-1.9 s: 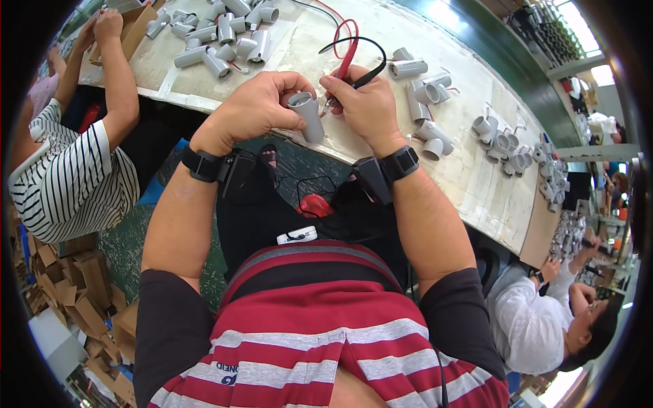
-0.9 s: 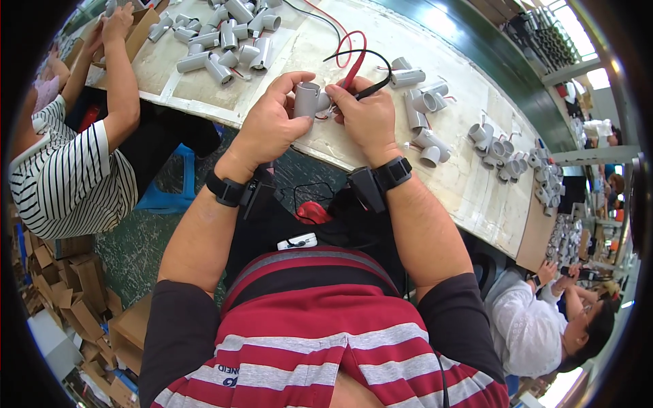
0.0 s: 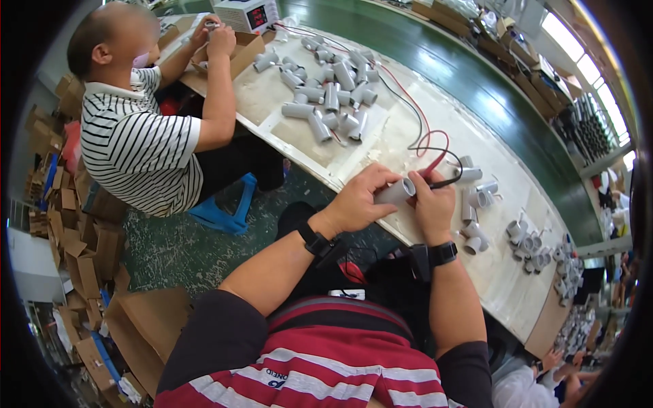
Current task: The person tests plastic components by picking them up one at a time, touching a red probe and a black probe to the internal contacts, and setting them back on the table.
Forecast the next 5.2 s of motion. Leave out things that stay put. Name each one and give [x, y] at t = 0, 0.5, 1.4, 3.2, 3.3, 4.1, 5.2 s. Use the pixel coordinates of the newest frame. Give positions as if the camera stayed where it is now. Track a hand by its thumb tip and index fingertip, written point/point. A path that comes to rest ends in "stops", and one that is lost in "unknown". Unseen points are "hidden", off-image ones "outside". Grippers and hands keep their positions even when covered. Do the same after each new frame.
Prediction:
black test probe: [441, 184] [442, 183] [443, 182] [439, 175] [436, 176] [431, 174] [430, 176]
gray plastic T-shaped component: [395, 192] [397, 193] [396, 190] [398, 167] [397, 168] [397, 170] [394, 173]
left hand: [392, 209]/[400, 181] [394, 210]/[403, 181] [396, 199]/[401, 173] [382, 172]/[386, 148] [383, 174]/[386, 149] [384, 185]/[388, 154] [382, 190]/[387, 158]
right hand: [413, 172]/[412, 178] [414, 171]/[414, 176] [418, 170]/[416, 176] [416, 160]/[412, 165] [414, 161]/[410, 165] [406, 162]/[404, 167] [405, 164]/[403, 169]

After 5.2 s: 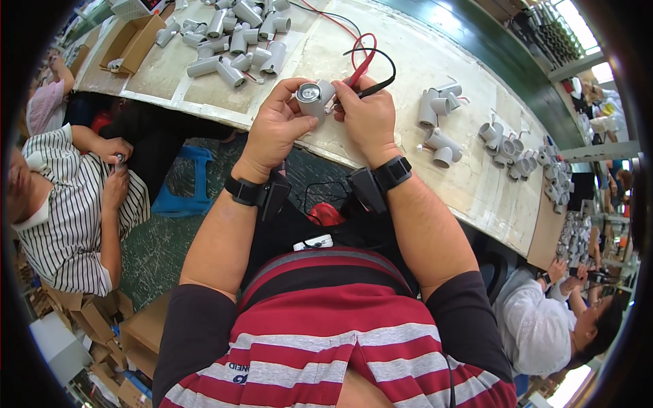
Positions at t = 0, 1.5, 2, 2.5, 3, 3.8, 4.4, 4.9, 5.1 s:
red test probe: [358, 73] [402, 61] [466, 52] [437, 42] [414, 64] [386, 90] [379, 89] stops
black test probe: [370, 91] [417, 76] [476, 57] [456, 48] [432, 74] [398, 108] [392, 108] stops
gray plastic T-shaped component: [313, 99] [191, 70] [184, 67] [177, 65] stops
gray plastic T-shaped component: [443, 148] [443, 148] [443, 148] [392, 127] [330, 107] stops
left hand: [315, 121]/[311, 83] [192, 64]/[187, 64] [248, 49]/[237, 44] [441, 170]/[453, 161] [326, 109]/[329, 80] [341, 120]/[321, 85] stops
right hand: [335, 84]/[335, 90] [377, 61]/[374, 68] [452, 39]/[454, 55] [429, 53]/[437, 58] [397, 63]/[392, 72] [365, 92]/[362, 100] [358, 94]/[356, 101] stops

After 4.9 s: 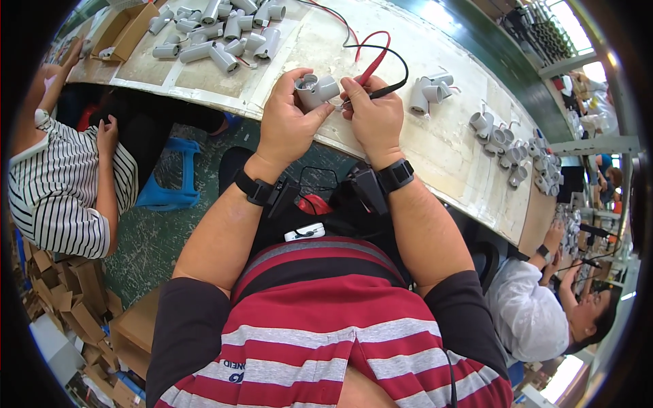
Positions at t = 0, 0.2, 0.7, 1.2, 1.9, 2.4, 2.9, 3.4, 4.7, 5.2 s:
red test probe: [367, 72] [368, 74] [369, 75] [366, 76] [380, 75] [465, 19] [460, 15] [435, 50] [365, 67] [366, 66]
black test probe: [381, 93] [381, 96] [383, 96] [380, 94] [395, 91] [483, 36] [479, 30] [453, 64] [381, 83] [381, 84]
gray plastic T-shaped component: [316, 91] [316, 92] [317, 93] [316, 90] [302, 66] [241, 0] hidden hidden hidden hidden
gray plastic T-shaped component: [422, 94] [422, 94] [422, 94] [422, 94] [422, 94] [422, 94] [433, 98] [340, 64] [321, 76] [321, 76]
left hand: [332, 107]/[311, 75] [332, 106]/[312, 75] [332, 108]/[312, 76] [331, 107]/[311, 74] [309, 77]/[295, 51] [258, 9]/[240, 2] [428, 104]/[416, 80] [348, 77]/[339, 64] [330, 88]/[317, 71] [332, 91]/[318, 71]
right hand: [346, 80]/[345, 88] [347, 81]/[346, 89] [347, 82]/[348, 89] [345, 83]/[348, 89] [362, 73]/[361, 79] [449, 27]/[449, 33] [445, 30]/[454, 32] [417, 50]/[412, 60] [344, 73]/[345, 79] [346, 72]/[345, 79]

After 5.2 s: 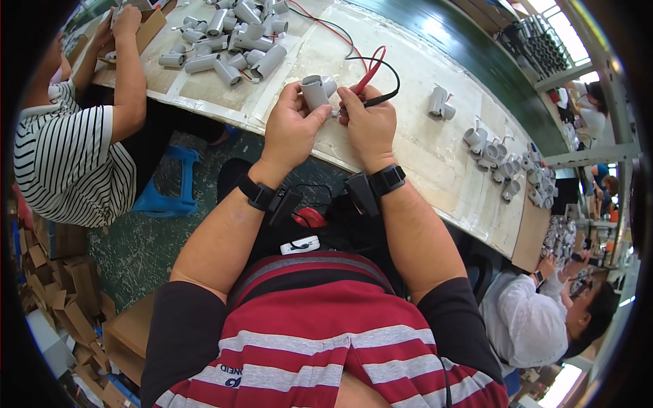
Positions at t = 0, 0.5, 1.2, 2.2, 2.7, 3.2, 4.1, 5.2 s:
red test probe: [362, 84] [365, 85] [368, 87] [422, 59] [427, 33] [383, 73] [349, 88] [340, 90]
black test probe: [375, 101] [378, 102] [382, 104] [436, 80] [432, 32] [397, 84] [363, 104] [356, 108]
gray plastic T-shaped component: [317, 93] [320, 93] [324, 94] [190, 83] [197, 78] stops
gray plastic T-shaped component: [441, 103] [441, 103] [441, 103] [442, 108] [443, 110] [316, 117] [308, 124] [315, 129]

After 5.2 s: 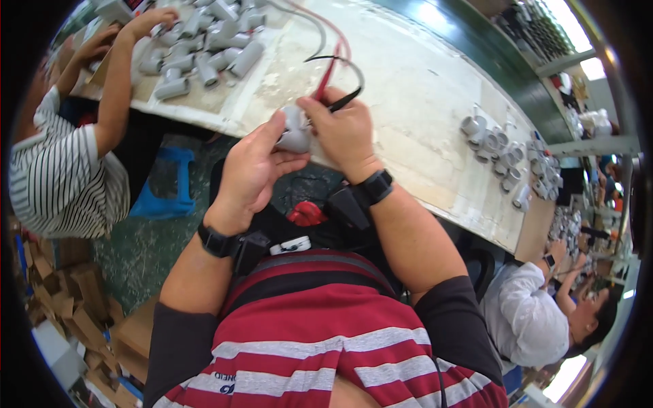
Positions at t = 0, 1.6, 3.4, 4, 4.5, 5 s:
red test probe: [322, 85] [294, 89] [416, 94] [367, 85] [341, 118] [341, 118]
black test probe: [341, 103] [328, 101] [428, 112] [394, 104] [438, 105] [438, 105]
gray plastic T-shaped component: [293, 132] hidden [201, 69] [173, 20] hidden hidden
right hand: [301, 101]/[306, 107] [294, 102]/[303, 109] [395, 99]/[393, 108] [365, 98]/[365, 107] [445, 132]/[472, 123] [497, 170]/[522, 151]

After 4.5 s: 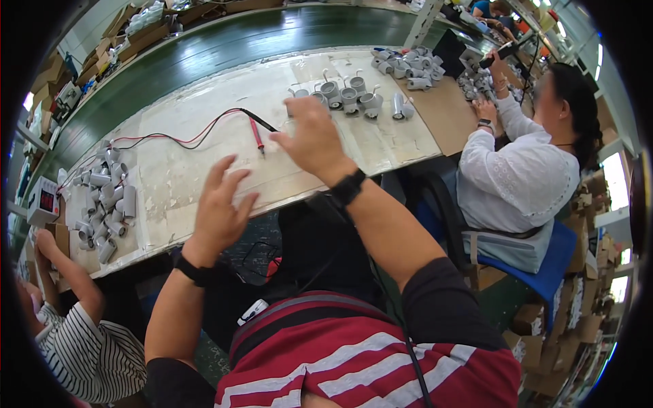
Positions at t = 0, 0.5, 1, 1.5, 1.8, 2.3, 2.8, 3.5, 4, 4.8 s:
red test probe: [257, 136] [257, 136] [257, 136] [257, 136] [257, 136] [257, 136] [229, 149] [195, 167] [142, 197] [167, 177]
black test probe: [264, 123] [264, 123] [264, 123] [264, 123] [264, 123] [264, 123] [190, 169] [208, 142] [173, 178] [220, 159]
bunch of gray plastic components: [345, 99] [348, 101] [295, 106] [247, 121] [220, 134] [207, 137] stops
left hand: [247, 191]/[241, 167] [332, 116]/[323, 81] [281, 129]/[277, 101] [234, 147]/[224, 118] [200, 149]/[185, 123] [169, 203]/[167, 199] [212, 198]/[201, 197] [212, 192]/[207, 182] [151, 200]/[148, 189] [181, 177]/[178, 172]
right hand: [279, 133]/[292, 106] [363, 112]/[373, 77] [310, 117]/[309, 76] [257, 140]/[259, 98] [228, 153]/[234, 110] [206, 172]/[214, 150] [196, 174]/[199, 169] [190, 170]/[206, 169] [179, 190]/[183, 186] [205, 186]/[208, 183]

